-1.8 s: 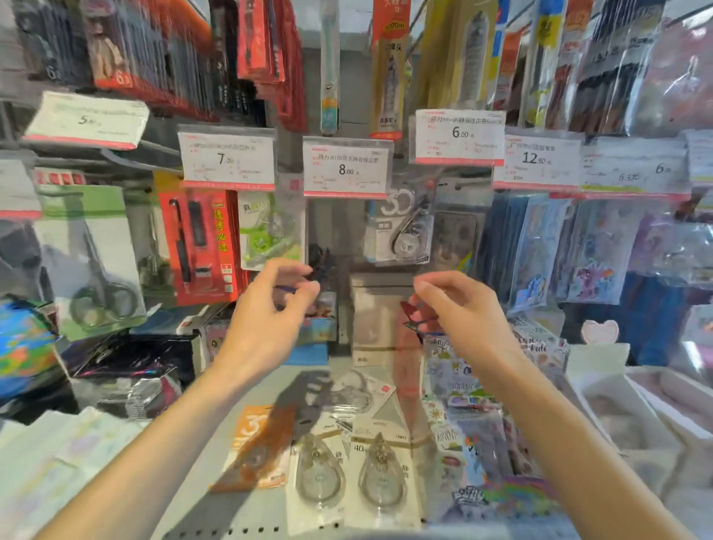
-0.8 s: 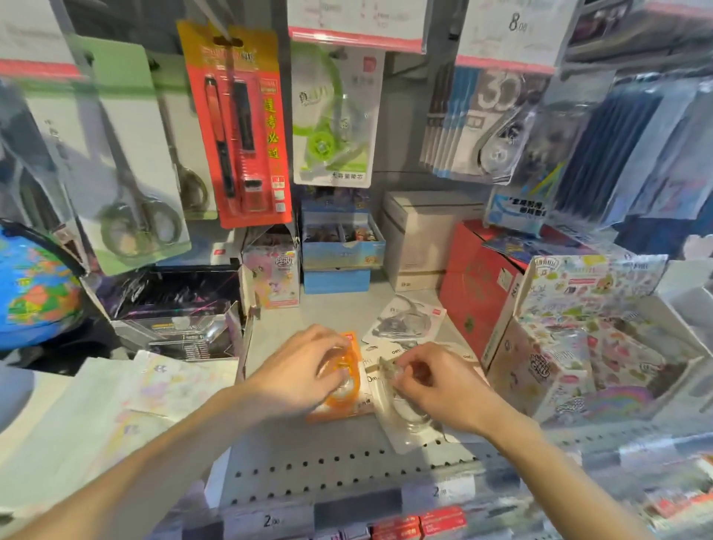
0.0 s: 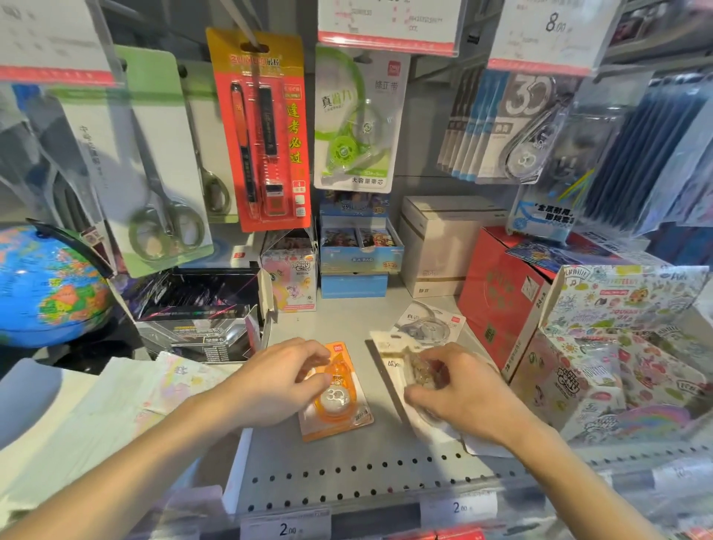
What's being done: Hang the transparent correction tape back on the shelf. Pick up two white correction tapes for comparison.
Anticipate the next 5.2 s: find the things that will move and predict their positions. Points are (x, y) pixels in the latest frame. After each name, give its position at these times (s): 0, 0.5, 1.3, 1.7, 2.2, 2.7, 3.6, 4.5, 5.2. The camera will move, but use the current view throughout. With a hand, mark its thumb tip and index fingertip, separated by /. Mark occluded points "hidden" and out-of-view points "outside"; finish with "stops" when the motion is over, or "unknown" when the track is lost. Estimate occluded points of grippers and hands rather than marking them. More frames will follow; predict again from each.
white 40m correction tape pack: (412, 384) (363, 346) (360, 352) (353, 344) (316, 318) (405, 262) (523, 140) (509, 73) (509, 101)
white 40m correction tape pack: (486, 443) (486, 443) (465, 397) (403, 337) (366, 311) (503, 250) outside (544, 130) (488, 135)
8.00 price tag: (554, 27) (554, 27) (554, 27) (554, 27) (554, 27) (554, 27) outside outside (490, 7)
left hand: (332, 371)/(331, 355) (359, 325)/(374, 322) (356, 344)/(354, 318) (354, 336)/(350, 308) (321, 315)/(322, 284) (404, 259)/(406, 219) (528, 138)/(534, 68) (509, 77)/outside (517, 103)/(504, 27)
right hand: (411, 389)/(424, 375) (367, 345)/(370, 318) (457, 402)/(469, 384) (389, 343)/(405, 313) (370, 307)/(378, 263) (491, 257)/(505, 199) outside/(674, 59) (518, 129)/(539, 74) (472, 150)/(476, 128)

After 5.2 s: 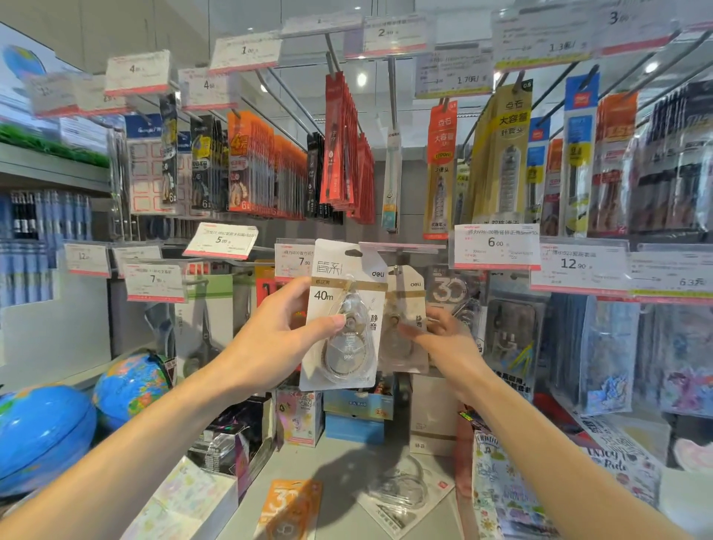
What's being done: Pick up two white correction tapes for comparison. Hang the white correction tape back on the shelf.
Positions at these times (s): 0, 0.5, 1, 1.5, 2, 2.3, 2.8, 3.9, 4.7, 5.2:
white 40m correction tape pack: (344, 315) (370, 349) (384, 356) (451, 347) (408, 327) (402, 325) (398, 328) (393, 321) (397, 314) (397, 314)
orange correction tape pack: (289, 512) (289, 512) (289, 512) (289, 512) (289, 512) (289, 512) (289, 512) (289, 512) (289, 512) (275, 521)
8.00 price tag: (397, 248) (399, 263) (399, 263) (401, 262) (404, 251) (402, 253) (398, 268) stops
left hand: (339, 318)/(343, 281) (361, 353)/(361, 320) (361, 345)/(363, 319) (362, 288)/(373, 265) (362, 257)/(367, 250) (361, 258)/(366, 252) (354, 332)/(360, 315) (383, 319)/(370, 288) (232, 437)/(237, 419) (223, 502)/(229, 486)
right hand: (398, 327)/(411, 310) (411, 366)/(407, 349) (402, 375)/(401, 356) (474, 362)/(466, 340) (423, 342)/(427, 329) (415, 337)/(419, 325) (408, 338)/(431, 297) (410, 342)/(416, 311) (363, 451)/(362, 441) (260, 513)/(304, 516)

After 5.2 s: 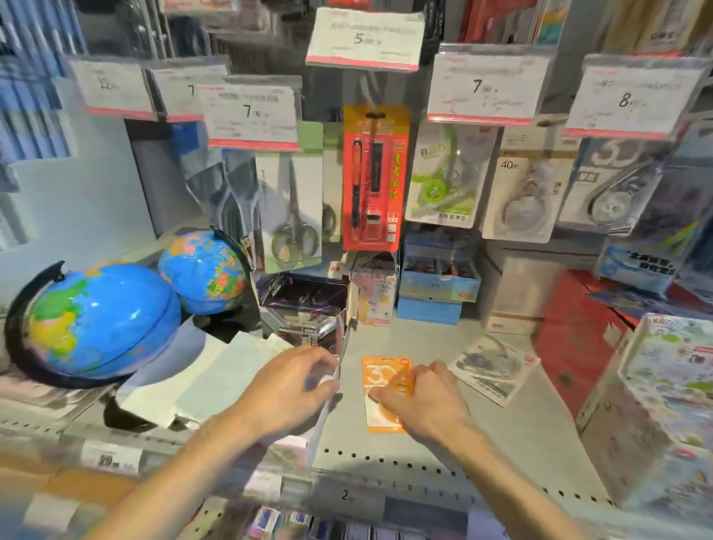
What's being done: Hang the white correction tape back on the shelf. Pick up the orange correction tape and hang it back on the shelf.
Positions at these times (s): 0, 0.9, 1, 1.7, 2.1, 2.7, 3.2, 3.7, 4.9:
orange correction tape pack: (388, 393) (485, 365) (527, 355) outside outside outside outside (703, 194) (622, 186)
left hand: (340, 379)/(339, 365) (360, 348)/(365, 334) (386, 336)/(391, 322) (686, 181)/outside outside outside outside (652, 208)/(664, 179) (586, 208)/(589, 176)
right hand: (371, 386)/(403, 387) (483, 372)/(501, 339) (527, 362)/(546, 327) outside outside outside outside outside (673, 224)/(652, 218)

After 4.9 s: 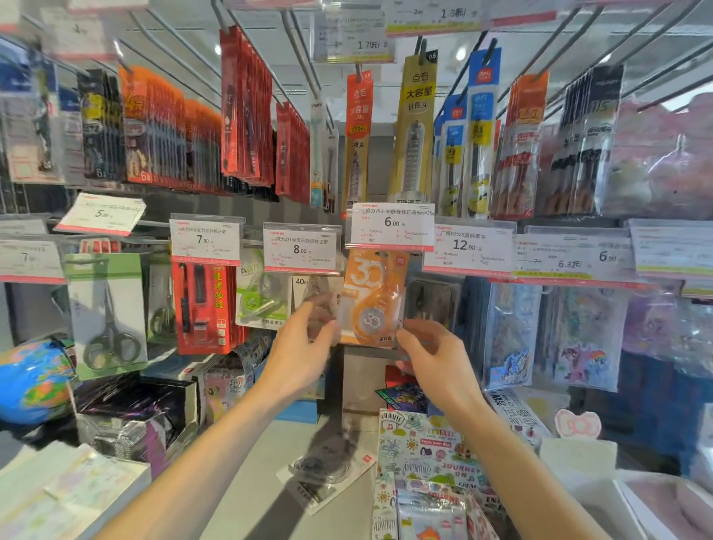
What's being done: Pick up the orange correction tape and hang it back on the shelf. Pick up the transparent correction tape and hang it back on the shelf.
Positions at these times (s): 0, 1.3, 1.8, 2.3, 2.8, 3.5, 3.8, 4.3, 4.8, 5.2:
transparent gray correction tape pack: (325, 469) (325, 473) (292, 476) (256, 451) (231, 370) (249, 352) (256, 337) (255, 340) (233, 318) (236, 296)
7.90 price tag: (206, 239) (206, 239) (206, 239) (206, 239) (206, 239) (206, 239) (211, 241) (210, 235) (201, 225) (197, 221)
left hand: (334, 318)/(334, 292) (175, 456)/(182, 439) (228, 461)/(238, 454) (229, 445)/(240, 433) (183, 378)/(193, 361) (136, 312)/(141, 289) (166, 270)/(168, 238) (167, 251)/(174, 235) (154, 236)/(167, 226) (150, 229)/(165, 220)
right hand: (401, 329)/(401, 323) (304, 479)/(326, 461) (271, 481)/(300, 449) (248, 454)/(277, 412) (234, 377)/(245, 365) (244, 355)/(260, 331) (247, 338)/(268, 310) (250, 342)/(266, 314) (236, 322)/(245, 299) (239, 297)/(255, 278)

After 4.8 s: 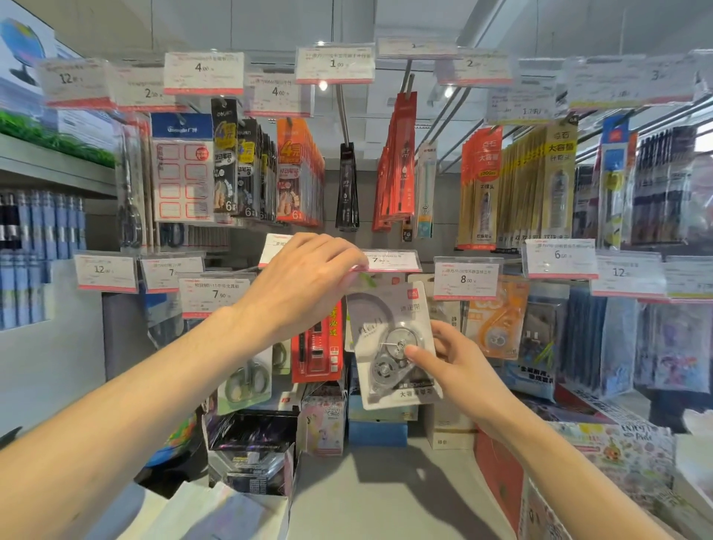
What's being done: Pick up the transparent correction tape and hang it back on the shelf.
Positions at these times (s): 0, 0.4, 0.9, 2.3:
transparent gray correction tape pack: (393, 344) (384, 323) (384, 327) (375, 320)
7.90 price tag: (390, 261) (391, 258) (384, 272) (382, 273)
left hand: (354, 272)/(359, 263) (353, 266)/(360, 257) (349, 291)/(359, 276) (359, 323)/(346, 297)
right hand: (408, 348)/(409, 326) (398, 325)/(401, 306) (398, 323)/(411, 307) (395, 341)/(406, 311)

